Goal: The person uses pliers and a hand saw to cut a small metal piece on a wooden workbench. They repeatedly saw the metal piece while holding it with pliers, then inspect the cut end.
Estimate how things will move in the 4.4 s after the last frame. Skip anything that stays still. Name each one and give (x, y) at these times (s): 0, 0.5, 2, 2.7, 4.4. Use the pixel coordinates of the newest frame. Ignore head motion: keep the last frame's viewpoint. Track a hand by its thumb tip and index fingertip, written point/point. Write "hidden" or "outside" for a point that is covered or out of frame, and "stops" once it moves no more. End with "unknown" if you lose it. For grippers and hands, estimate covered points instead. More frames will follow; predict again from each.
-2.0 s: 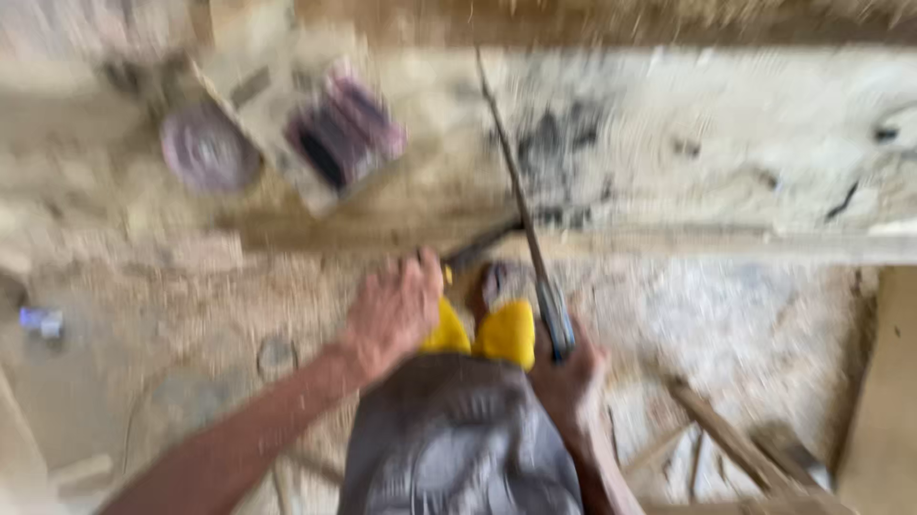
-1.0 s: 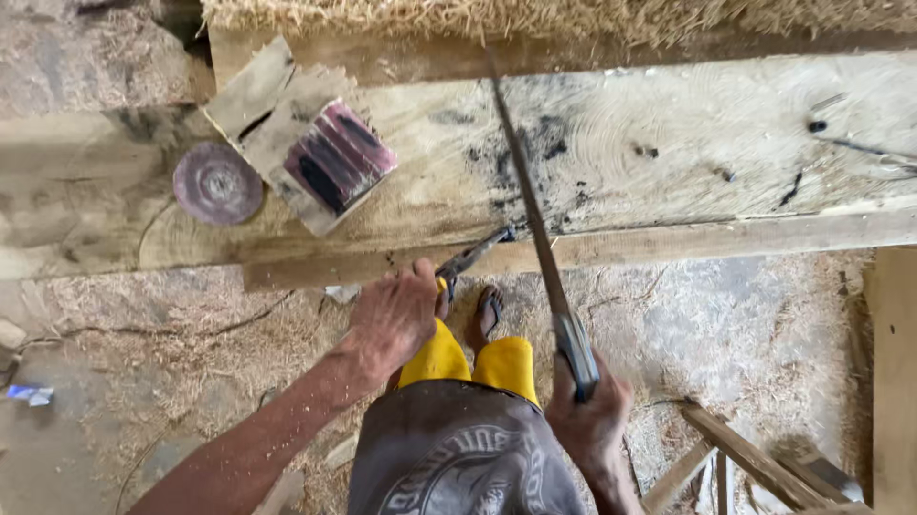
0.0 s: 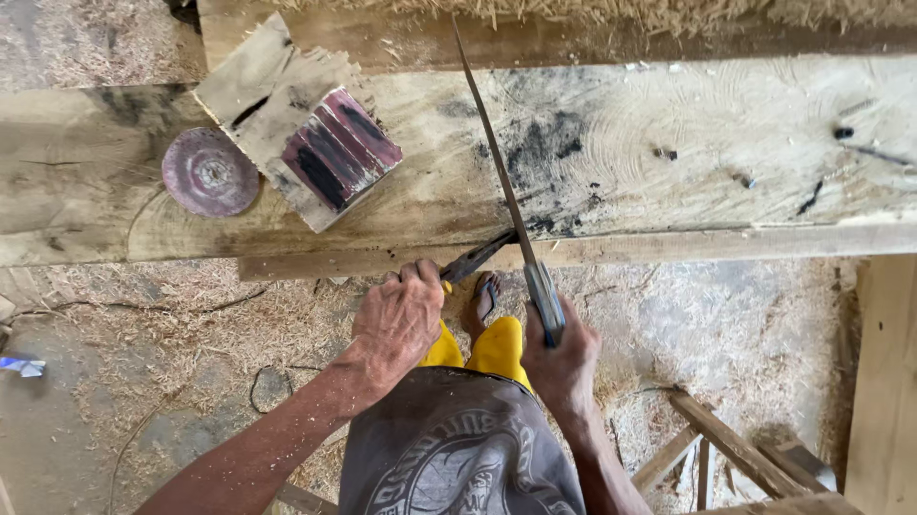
hand saw with blue handle: (519, 222) (540, 285) (532, 245) (635, 176) hidden
yellow-handled long-nose pliers: (458, 269) (463, 270) (464, 264) (408, 295) outside
small dark metal piece: (513, 235) (519, 235) (520, 226) (456, 225) outside
left hand: (427, 292)/(418, 279) (426, 297)/(422, 284) (435, 311)/(427, 276) (409, 317)/(400, 292) outside
right hand: (535, 312)/(547, 299) (560, 382)/(572, 368) (546, 338)/(561, 326) (634, 211)/(668, 178) (546, 419)/(540, 413)

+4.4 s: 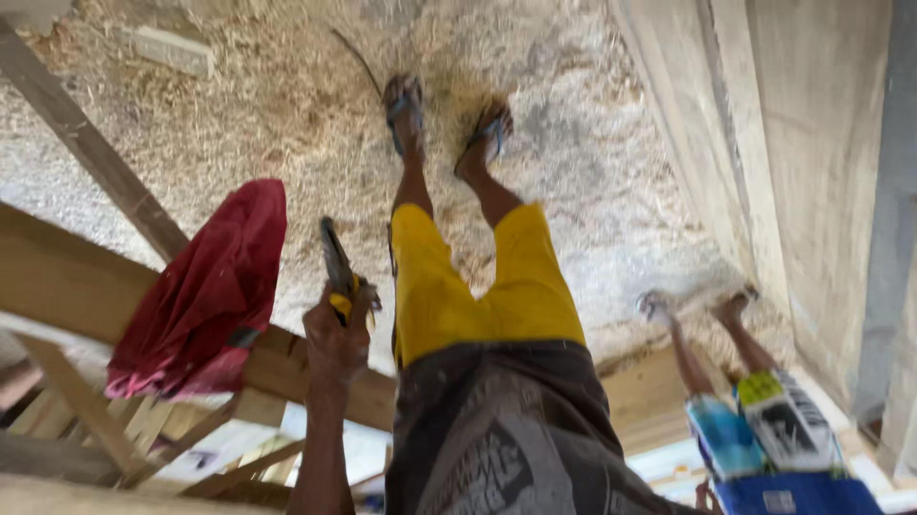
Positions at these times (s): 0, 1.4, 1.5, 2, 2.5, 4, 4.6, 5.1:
yellow-handled long-nose pliers: (342, 286) (563, 264) (563, 259) (573, 243) (659, 284) outside outside outside
small dark metal piece: (327, 223) (577, 239) (577, 233) (586, 211) (689, 246) outside outside outside
tiny dark metal offcut: hidden (547, 183) (548, 181) (589, 178) (723, 255) hidden hidden hidden
left hand: (371, 291)/(369, 283) (572, 272)/(564, 267) (573, 268)/(565, 262) (581, 253)/(571, 254) (651, 295)/(651, 283) (888, 448)/(896, 432) outside outside
right hand: (848, 263)/(835, 250) (550, 185)/(550, 180) (548, 185)/(549, 181) (595, 180)/(588, 178) (731, 262)/(735, 250) outside outside outside

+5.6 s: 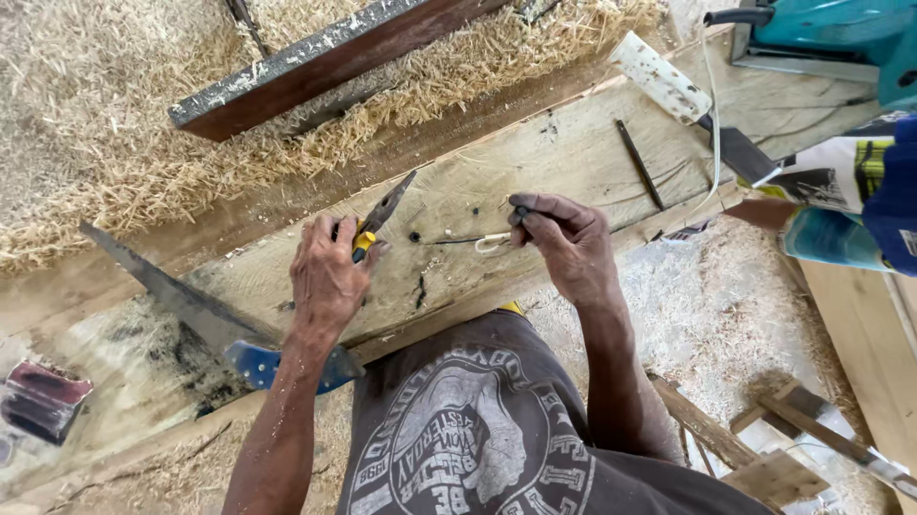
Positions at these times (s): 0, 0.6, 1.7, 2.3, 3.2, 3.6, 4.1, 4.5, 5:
yellow-handled long-nose pliers: (368, 229) (375, 246) (376, 238) stops
small dark metal piece: (520, 212) (518, 202) (508, 201) (500, 196) (483, 198) (482, 232) (471, 322) (339, 312) (177, 369)
left hand: (388, 250)/(355, 223) (394, 266)/(364, 224) (498, 218)/(501, 196) (495, 213)/(495, 204) (474, 205)/(483, 204) (477, 243)/(480, 240) (474, 333)/(476, 326) (333, 317)/(338, 304) (185, 366)/(188, 357)
right hand: (528, 220)/(517, 201) (527, 215)/(518, 197) (517, 212)/(510, 194) (516, 202)/(508, 180) (495, 196)/(488, 185) (490, 237)/(488, 221) (544, 287)/(546, 289) (533, 273)/(535, 278) (429, 287)/(432, 284)

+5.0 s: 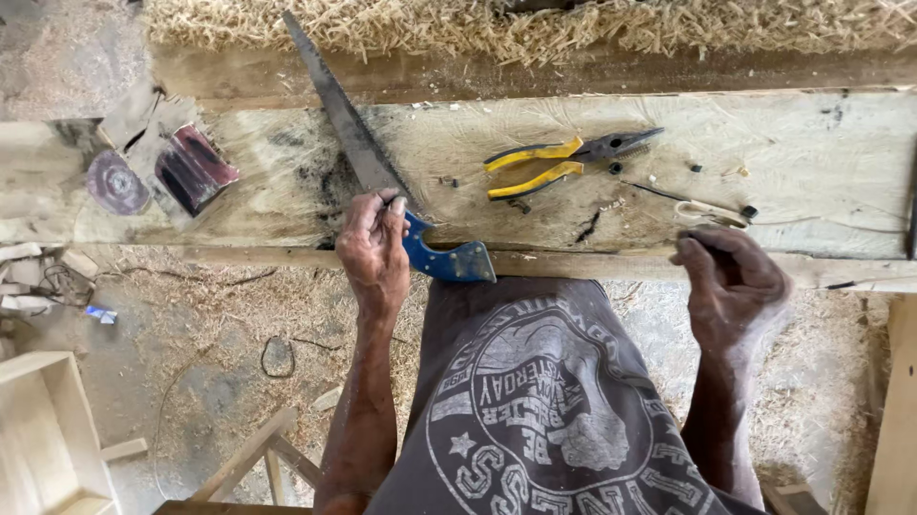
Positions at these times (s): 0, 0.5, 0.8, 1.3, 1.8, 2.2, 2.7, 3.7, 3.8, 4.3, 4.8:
small dark metal piece: (390, 202) (428, 216) (525, 219) (604, 226) (658, 221) (658, 215) (645, 208) (664, 214) (664, 214) (671, 214) (673, 217)
left hand: (400, 202)/(401, 195) (431, 218)/(433, 211) (516, 227)/(523, 210) (598, 227)/(605, 214) (654, 221)/(665, 207) (651, 216)/(663, 203) (637, 216)/(638, 204) (658, 221)/(651, 213) (656, 220)/(652, 214) (661, 219)/(659, 216) (665, 223)/(672, 209)
right hand: (691, 241)/(692, 239) (557, 232)/(552, 227) (554, 229)/(544, 228) (630, 231)/(610, 236) (663, 231)/(652, 225) (662, 225)/(657, 215) (655, 218)/(655, 207) (673, 225)/(679, 207) (676, 225)/(679, 207) (681, 221)/(671, 212) (679, 223)/(666, 213)

